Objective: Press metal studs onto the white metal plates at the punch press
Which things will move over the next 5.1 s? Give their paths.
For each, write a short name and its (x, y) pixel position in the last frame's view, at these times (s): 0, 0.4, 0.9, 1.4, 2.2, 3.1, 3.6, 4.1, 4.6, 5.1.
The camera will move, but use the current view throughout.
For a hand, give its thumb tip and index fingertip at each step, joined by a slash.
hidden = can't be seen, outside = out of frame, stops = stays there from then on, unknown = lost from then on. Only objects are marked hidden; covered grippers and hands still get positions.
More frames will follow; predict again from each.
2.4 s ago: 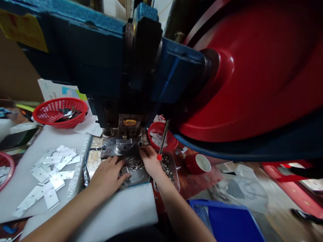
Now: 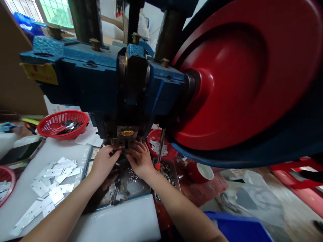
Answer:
bunch of white metal plates: (52, 184) (52, 184) (52, 184) (52, 184) (52, 184) (52, 184) (52, 184) (52, 184) (68, 183) (64, 184)
white metal plate: (123, 151) (123, 151) (123, 151) (123, 150) (128, 151) (132, 151) hidden hidden hidden hidden
left hand: (121, 149)/(121, 148) (120, 149)/(120, 146) (119, 149)/(124, 146) (119, 148)/(124, 145) (119, 148)/(121, 144) (52, 171)/(52, 165) (74, 173)/(75, 165) (70, 172)/(69, 171) (85, 165)/(85, 162) (77, 170)/(78, 169)
right hand: (128, 154)/(124, 151) (124, 157)/(122, 152) (124, 158)/(124, 149) (124, 156)/(123, 152) (136, 153)/(132, 148) (133, 151)/(132, 148) (155, 146)/(153, 145) (143, 164)/(139, 160) (89, 179)/(89, 170) (91, 175)/(89, 173)

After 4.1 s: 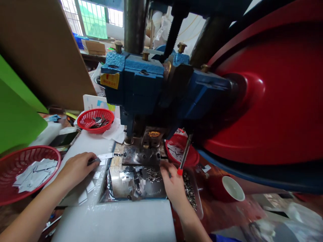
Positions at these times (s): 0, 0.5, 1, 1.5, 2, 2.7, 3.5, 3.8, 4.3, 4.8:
bunch of white metal plates: (95, 176) (108, 170) (104, 171) (94, 178) (58, 193) outside (70, 193) (81, 218) (96, 216) (59, 232)
white metal strip: (105, 156) (106, 156) (106, 156) (106, 156) (104, 155) (25, 171) hidden hidden hidden hidden
left hand: (97, 162)/(96, 161) (112, 157)/(110, 155) (105, 161)/(105, 160) (98, 166)/(104, 160) (72, 164)/(96, 158) (31, 202)/(62, 185) (82, 175)/(105, 168) (109, 201)/(117, 193) (120, 212)/(125, 218) (104, 208)/(110, 202)
right hand: (162, 167)/(158, 162) (114, 171)/(113, 162) (116, 167)/(114, 166) (120, 161)/(118, 163) (108, 158)/(108, 155) (24, 161)/(31, 154) (109, 181)/(108, 192) (114, 196)/(111, 208) (89, 187)/(93, 176) (91, 182)/(93, 175)

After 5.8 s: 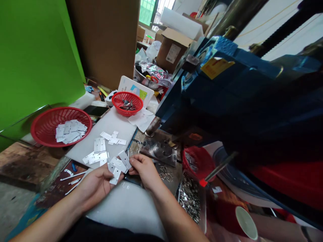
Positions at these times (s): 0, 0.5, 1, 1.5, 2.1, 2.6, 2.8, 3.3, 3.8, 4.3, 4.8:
bunch of white metal plates: (118, 168) (110, 173) (102, 173) (105, 172) (98, 179) (97, 164) (97, 163) (93, 162) (95, 169) (93, 169) (91, 166)
white metal plate: (122, 142) (121, 141) (122, 144) (119, 156) (117, 164) stops
left hand: (115, 175)/(119, 154) (112, 164)/(117, 159) (107, 163)/(112, 154) (109, 167)/(111, 151) (106, 168)/(109, 160) (100, 158)/(104, 143) (99, 158)/(101, 147) (97, 161)/(101, 146) (96, 160)/(100, 149) (92, 158)/(98, 150) (90, 158)/(96, 151)
right hand: (129, 157)/(128, 160) (122, 145)/(121, 141) (126, 148)/(128, 149) (121, 145)/(119, 150) (108, 142)/(114, 139) (116, 143)/(114, 152) (116, 144)/(116, 142) (119, 141)/(117, 147) (116, 136)/(111, 132) (115, 139)/(115, 137) (112, 137)/(115, 139)

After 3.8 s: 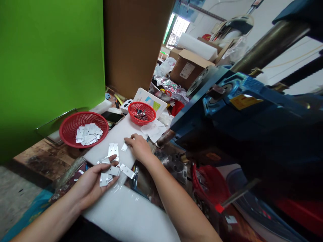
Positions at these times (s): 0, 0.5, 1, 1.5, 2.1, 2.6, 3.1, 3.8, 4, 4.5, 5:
bunch of white metal plates: (108, 175) (107, 175) (106, 171) (106, 168) (97, 166) (105, 168) (97, 169) (93, 177) (74, 182) (89, 181) (91, 196)
left hand: (111, 165)/(114, 155) (108, 163)/(113, 156) (107, 163)/(112, 156) (104, 169)/(108, 153) (97, 162)/(103, 152) (103, 166)/(108, 152) (95, 160)/(103, 154) (94, 174)/(100, 161) (76, 175)/(84, 163) (92, 175)/(97, 162) (95, 188)/(97, 172)
right hand: (129, 143)/(125, 139) (128, 146)/(128, 145) (126, 144)/(128, 147) (122, 145)/(120, 147) (122, 147)/(122, 155) (114, 158)/(114, 161) (117, 148)/(120, 150) (119, 154)/(116, 157) (115, 157)/(113, 155) (117, 153)/(117, 160) (107, 161)/(108, 158)

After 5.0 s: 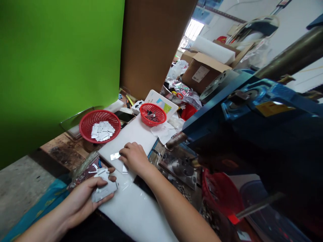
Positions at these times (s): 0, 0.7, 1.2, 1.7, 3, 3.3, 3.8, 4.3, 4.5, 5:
bunch of white metal plates: (104, 189) (108, 186) (105, 186) (113, 189) (158, 216) (158, 215) (166, 212) (164, 214) (165, 211) (166, 211)
white metal plate: (125, 169) (125, 169) (130, 163) (142, 172) (182, 219) (178, 222) (193, 232) stops
white metal plate: hidden hidden hidden hidden hidden hidden (158, 197) (172, 196) (177, 196) (188, 167)
left hand: (108, 182)/(109, 167) (113, 179)/(114, 166) (109, 179)/(110, 168) (119, 184)/(119, 169) (146, 216)/(157, 207) (144, 218)/(156, 202) (151, 211)/(157, 207) (154, 214)/(155, 206) (160, 213)/(155, 210) (167, 202)/(163, 202)
right hand: (119, 158)/(120, 154) (134, 157)/(131, 159) (133, 158)/(132, 164) (146, 165)/(148, 169) (169, 219)/(164, 216) (161, 217)/(159, 203) (167, 197)/(162, 189) (174, 199)/(169, 192) (179, 195)/(177, 195) (190, 170)/(186, 166)

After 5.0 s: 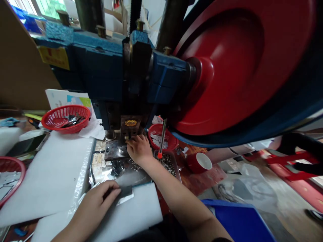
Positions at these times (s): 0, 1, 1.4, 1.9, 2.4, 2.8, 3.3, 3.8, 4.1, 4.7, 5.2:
bunch of white metal plates: (108, 202) (103, 202) (103, 202) (103, 202) (103, 202) (103, 202) (103, 202) (103, 202) (103, 202) (103, 202) (103, 197)
white metal plate: (129, 143) (125, 141) (126, 141) (127, 144) (127, 144) (123, 143) (124, 144) (126, 144) (125, 143) (153, 153) hidden
small shiny metal piece: hidden hidden hidden hidden (119, 153) (117, 149) (118, 144) (117, 143) hidden hidden hidden
left hand: (117, 189)/(118, 190) (124, 140)/(126, 137) (121, 142)/(121, 138) (125, 165)/(127, 163) (118, 155)/(118, 152) (116, 150)/(116, 147) (119, 144)/(118, 143) (122, 141)/(122, 140) (122, 140)/(124, 138) (109, 146)/(109, 144) (95, 195)/(102, 182)
right hand: (129, 145)/(126, 144) (129, 140)/(128, 136) (134, 139)/(132, 137) (142, 152)/(139, 147) (139, 149)/(136, 151) (127, 140)/(126, 141) (124, 152)/(125, 143) (128, 149)/(127, 143) (126, 147)/(125, 145) (165, 152)/(153, 151) unknown

